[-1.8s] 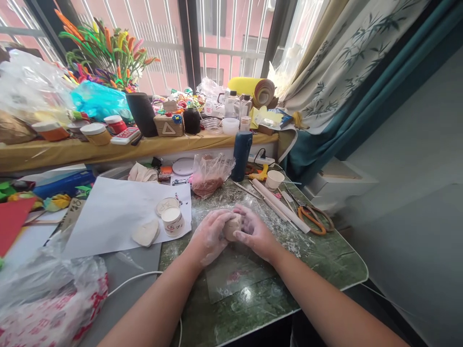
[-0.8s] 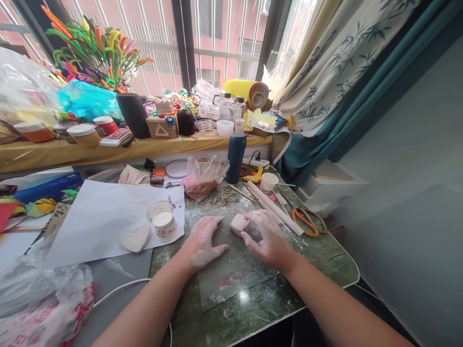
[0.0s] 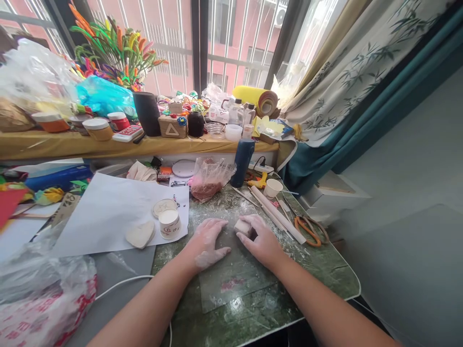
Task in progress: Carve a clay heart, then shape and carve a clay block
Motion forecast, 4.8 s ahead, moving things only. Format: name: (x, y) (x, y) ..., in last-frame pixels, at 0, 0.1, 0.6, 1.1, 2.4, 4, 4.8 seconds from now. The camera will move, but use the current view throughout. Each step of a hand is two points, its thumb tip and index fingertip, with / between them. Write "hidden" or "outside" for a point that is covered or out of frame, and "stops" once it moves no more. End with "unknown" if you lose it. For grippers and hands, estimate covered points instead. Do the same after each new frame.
pale clay block: (243, 227) (247, 219) (230, 234) (243, 225) (233, 242) (250, 218) (260, 214)
left hand: (227, 250)/(230, 225) (228, 251)/(230, 226) (227, 251)/(230, 229) (224, 241)/(228, 226) (234, 249)/(230, 223) (226, 233)/(229, 225) (227, 235)/(229, 226)
right hand: (241, 234)/(241, 217) (246, 223)/(248, 208) (249, 240)/(251, 222) (242, 231)/(243, 212) (230, 262)/(230, 230) (252, 231)/(255, 211) (268, 208)/(256, 202)

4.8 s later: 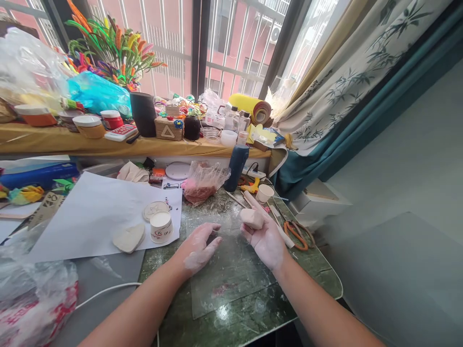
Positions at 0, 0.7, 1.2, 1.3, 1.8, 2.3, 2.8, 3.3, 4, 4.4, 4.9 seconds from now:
pale clay block: (252, 219) (232, 238) (247, 219) (232, 235) (253, 205) (230, 232) (215, 240) (213, 235) (223, 247) (221, 240) (233, 225)
left hand: (219, 239)/(222, 230) (215, 243)/(219, 227) (214, 243)/(218, 228) (214, 243)/(219, 228) (214, 244)/(220, 229) (215, 245)/(219, 227) (224, 253)/(221, 227) (225, 247)/(218, 222) (228, 274)/(235, 232) (209, 231)/(215, 226) (206, 225)/(211, 225)
right hand: (259, 213)/(248, 207) (224, 250)/(228, 221) (238, 228)/(247, 208) (231, 241)/(236, 217) (245, 216)/(257, 194) (228, 246)/(235, 217) (221, 260)/(227, 222) (237, 235)/(237, 230) (223, 261)/(224, 224) (225, 252)/(219, 228) (237, 237)/(239, 219)

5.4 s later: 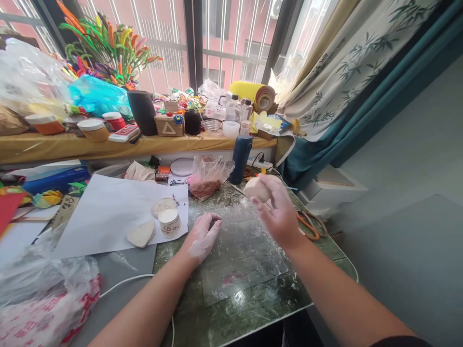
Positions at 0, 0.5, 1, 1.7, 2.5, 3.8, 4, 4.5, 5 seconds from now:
pale clay block: (257, 191) (239, 225) (255, 196) (241, 217) hidden (236, 226) (242, 217) (238, 228) (258, 209)
left hand: (219, 223)/(221, 223) (221, 225)/(223, 223) (221, 224)/(222, 222) (226, 229)/(222, 218) (227, 232)/(222, 210) (225, 229)/(223, 219) (224, 229)/(222, 217) (220, 230)/(223, 220) (220, 232)/(224, 222)
right hand: (252, 203)/(258, 180) (236, 235)/(239, 208) (248, 211)/(257, 187) (245, 221)/(241, 212) unknown

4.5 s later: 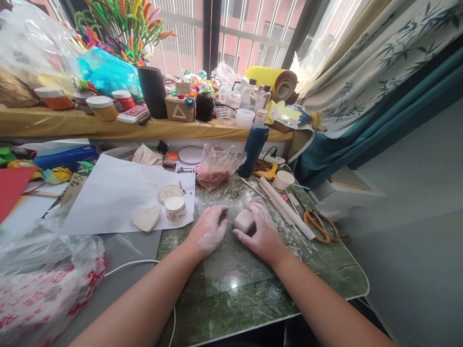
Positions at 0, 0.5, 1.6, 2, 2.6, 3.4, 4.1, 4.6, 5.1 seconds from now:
pale clay block: (244, 222) (270, 204) (236, 229) (258, 199) (259, 203) (236, 226) (257, 202) (244, 213) (244, 210)
left hand: (225, 222)/(229, 212) (225, 223)/(230, 213) (235, 248)/(238, 210) (238, 240)/(229, 203) (237, 239)/(232, 207) (234, 239)/(236, 212) (228, 219)/(225, 204) stops
right hand: (236, 231)/(243, 204) (253, 216)/(268, 193) (234, 242)/(231, 214) (250, 213)/(256, 190) (254, 212)/(262, 192) (238, 234)/(238, 212) (250, 213)/(253, 194) (242, 221)/(245, 200) (239, 221)/(246, 196)

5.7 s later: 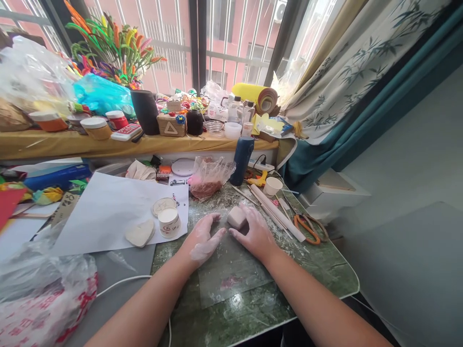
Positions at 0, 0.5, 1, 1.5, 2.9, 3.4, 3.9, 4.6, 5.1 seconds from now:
pale clay block: (237, 218) (233, 219) (237, 215) (243, 216) (233, 225) (231, 233) (236, 220) stops
left hand: (223, 230)/(221, 217) (223, 231)/(222, 218) (224, 232)/(222, 218) (223, 232)/(222, 218) (214, 236)/(222, 218) (210, 239)/(221, 219) (211, 238)/(222, 219) stops
right hand: (233, 229)/(238, 206) (234, 232)/(236, 208) (237, 224)/(239, 205) (239, 227)/(244, 207) (230, 236)/(230, 213) (229, 243)/(224, 221) (229, 230)/(234, 205) (234, 222)/(238, 203) (231, 229)/(237, 205)

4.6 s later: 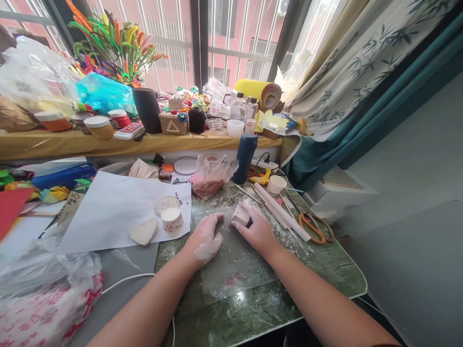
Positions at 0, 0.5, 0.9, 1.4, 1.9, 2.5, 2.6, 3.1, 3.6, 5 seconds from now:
pale clay block: (241, 217) (240, 219) (250, 206) (238, 220) (231, 228) (240, 218) (240, 219) (241, 217) (240, 222) (240, 211)
left hand: (217, 236)/(225, 218) (217, 236)/(226, 218) (216, 235)/(225, 217) (220, 234)/(225, 218) (231, 240)/(230, 216) (227, 232)/(225, 214) (227, 232)/(226, 215) (227, 233)/(226, 215) (219, 217)/(219, 210) (223, 221)/(223, 212)
right hand: (237, 221)/(241, 202) (234, 228)/(240, 204) (242, 218)/(252, 196) (233, 231)/(237, 206) (231, 240)/(230, 215) (233, 230)/(239, 205) (236, 228)/(239, 205) (239, 219)/(241, 203) (237, 231)/(238, 210) (236, 219)/(241, 198)

